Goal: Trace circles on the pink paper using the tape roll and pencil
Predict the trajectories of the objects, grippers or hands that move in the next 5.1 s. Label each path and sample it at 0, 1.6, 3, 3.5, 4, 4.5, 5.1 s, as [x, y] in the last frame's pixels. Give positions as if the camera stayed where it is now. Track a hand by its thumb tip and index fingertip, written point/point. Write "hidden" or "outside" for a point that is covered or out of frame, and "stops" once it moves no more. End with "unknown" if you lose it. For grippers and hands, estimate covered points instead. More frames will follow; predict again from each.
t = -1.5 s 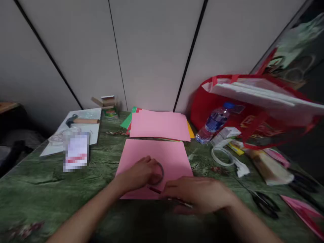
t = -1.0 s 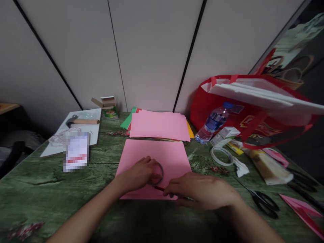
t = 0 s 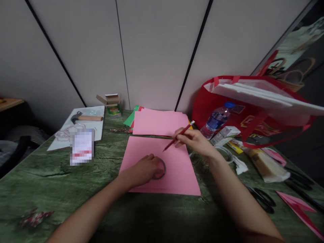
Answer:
thin tape roll: [157, 169] [155, 168] [132, 165] [134, 167] [131, 169] [132, 169] [133, 169]
red pencil: [178, 137] [148, 140] [156, 138] stops
left hand: [160, 173]/[160, 177] [155, 174]/[161, 180] [127, 176]/[129, 176] [129, 180]/[131, 178] [124, 179]/[128, 156] [134, 182]/[137, 176] [134, 181]/[145, 171]
right hand: [177, 136]/[174, 138] [144, 138]/[149, 139] [154, 132]/[154, 136] [154, 132]/[155, 139] [154, 133]/[155, 140] [154, 133]/[154, 138] [152, 133]/[153, 138]

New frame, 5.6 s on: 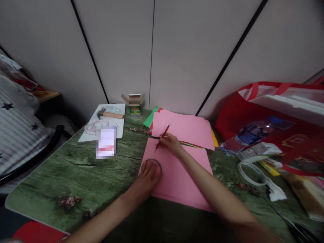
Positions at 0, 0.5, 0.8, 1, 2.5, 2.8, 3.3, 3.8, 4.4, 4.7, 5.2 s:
red pencil: [162, 138] [142, 145] [138, 147] [141, 145] [181, 159] [184, 167] [183, 184] [181, 207] [161, 206] [166, 206] [177, 198]
left hand: [149, 182]/[162, 174] [149, 185]/[164, 175] [149, 184]/[164, 175] [149, 183]/[163, 175] [154, 178]/[161, 172] [154, 179]/[159, 175] [155, 179]/[160, 175] [153, 174]/[160, 173] [149, 173]/[161, 174] stops
right hand: [160, 139]/[161, 137] [139, 149]/[139, 146] [137, 154]/[135, 151] [140, 151]/[138, 148] [174, 158]/[177, 160] [178, 164]/[175, 164] [175, 179]/[172, 178] [172, 201]/[168, 198] [157, 203]/[151, 198] [162, 205]/[155, 200] [173, 200]/[167, 196]

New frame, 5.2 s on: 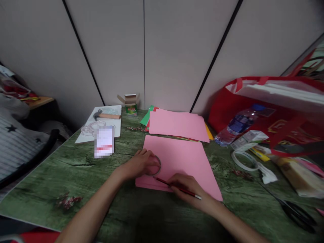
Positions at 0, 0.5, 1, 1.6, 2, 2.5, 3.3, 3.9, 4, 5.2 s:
thin tape roll: [152, 165] [152, 166] [151, 166] [150, 166] [152, 166] [152, 166] [146, 154] [142, 146] [139, 143] [137, 143]
red pencil: [177, 187] [186, 184] [155, 200] [147, 197] [181, 152] [135, 144] [170, 136] [178, 175] stops
left hand: [148, 168]/[159, 168] [148, 168]/[160, 169] [150, 161]/[161, 155] [140, 162]/[156, 152] [153, 167]/[160, 159] [163, 183]/[162, 162] [161, 179]/[159, 163] [148, 147]/[142, 133] [143, 141]/[137, 134] [140, 137]/[136, 136]
right hand: [172, 189]/[167, 187] [179, 183]/[175, 181] [150, 196]/[144, 192] [142, 191]/[140, 189] [175, 154]/[173, 154] [133, 149]/[132, 148] [165, 138]/[165, 140] [169, 189]/[167, 171] [171, 189]/[167, 169] [174, 181]/[173, 183]

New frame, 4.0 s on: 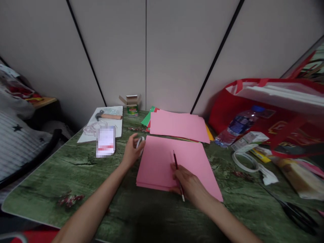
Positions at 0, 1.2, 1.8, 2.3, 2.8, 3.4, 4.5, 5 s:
thin tape roll: [140, 143] [139, 143] [137, 144] [137, 145] [138, 145] [139, 147] [156, 158] [155, 156]
red pencil: [179, 175] [181, 176] [244, 76] [175, 134] [172, 146] [203, 173] [206, 177] [207, 178]
pink paper sheet: [176, 166] [176, 165] [193, 93] [173, 122] [177, 124] stops
left hand: [145, 141]/[138, 134] [142, 137]/[137, 136] [139, 136]/[134, 136] [137, 134]/[139, 140] [139, 135]/[139, 140] [139, 134]/[140, 139] [159, 169]/[163, 149] [158, 161]/[152, 142]
right hand: [171, 189]/[168, 169] [175, 181]/[174, 183] [228, 82]/[222, 84] [176, 140]/[173, 138] [167, 151]/[165, 146] [195, 190]/[190, 169] [196, 192]/[193, 175] [197, 195]/[194, 176]

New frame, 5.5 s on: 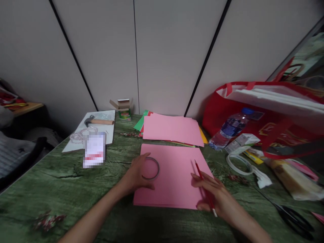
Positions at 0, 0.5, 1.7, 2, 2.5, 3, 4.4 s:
thin tape roll: [150, 168] [150, 162] [152, 155] [152, 154] stops
red pencil: [205, 187] [204, 185] [163, 146] [163, 146] [163, 146] [164, 146] [163, 227]
left hand: [152, 186]/[150, 154] [147, 172]/[150, 155] [144, 166]/[152, 164] [149, 167]/[155, 163] [152, 168]/[156, 161] [150, 165]/[155, 160] [150, 165]/[156, 161]
right hand: [197, 205]/[192, 186] [198, 202]/[192, 188] [164, 151]/[156, 147] [163, 150]/[156, 147] [162, 149]/[155, 148] [162, 150]/[155, 146] outside

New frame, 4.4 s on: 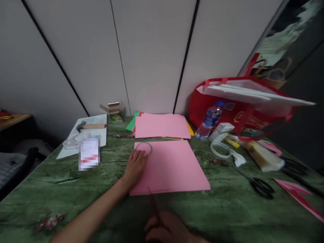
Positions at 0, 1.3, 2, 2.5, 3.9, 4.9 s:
red pencil: [155, 209] [174, 235] [162, 210] [162, 209] [175, 171] [181, 176]
left hand: [143, 161]/[148, 157] [163, 222]/[167, 206] [161, 199]/[159, 209] [161, 200]/[162, 210] [150, 159]/[152, 159] [145, 161]/[150, 156]
right hand: outside/[147, 238] outside [175, 241]/[166, 241] outside [189, 184]/[181, 179] [196, 192]/[188, 185]

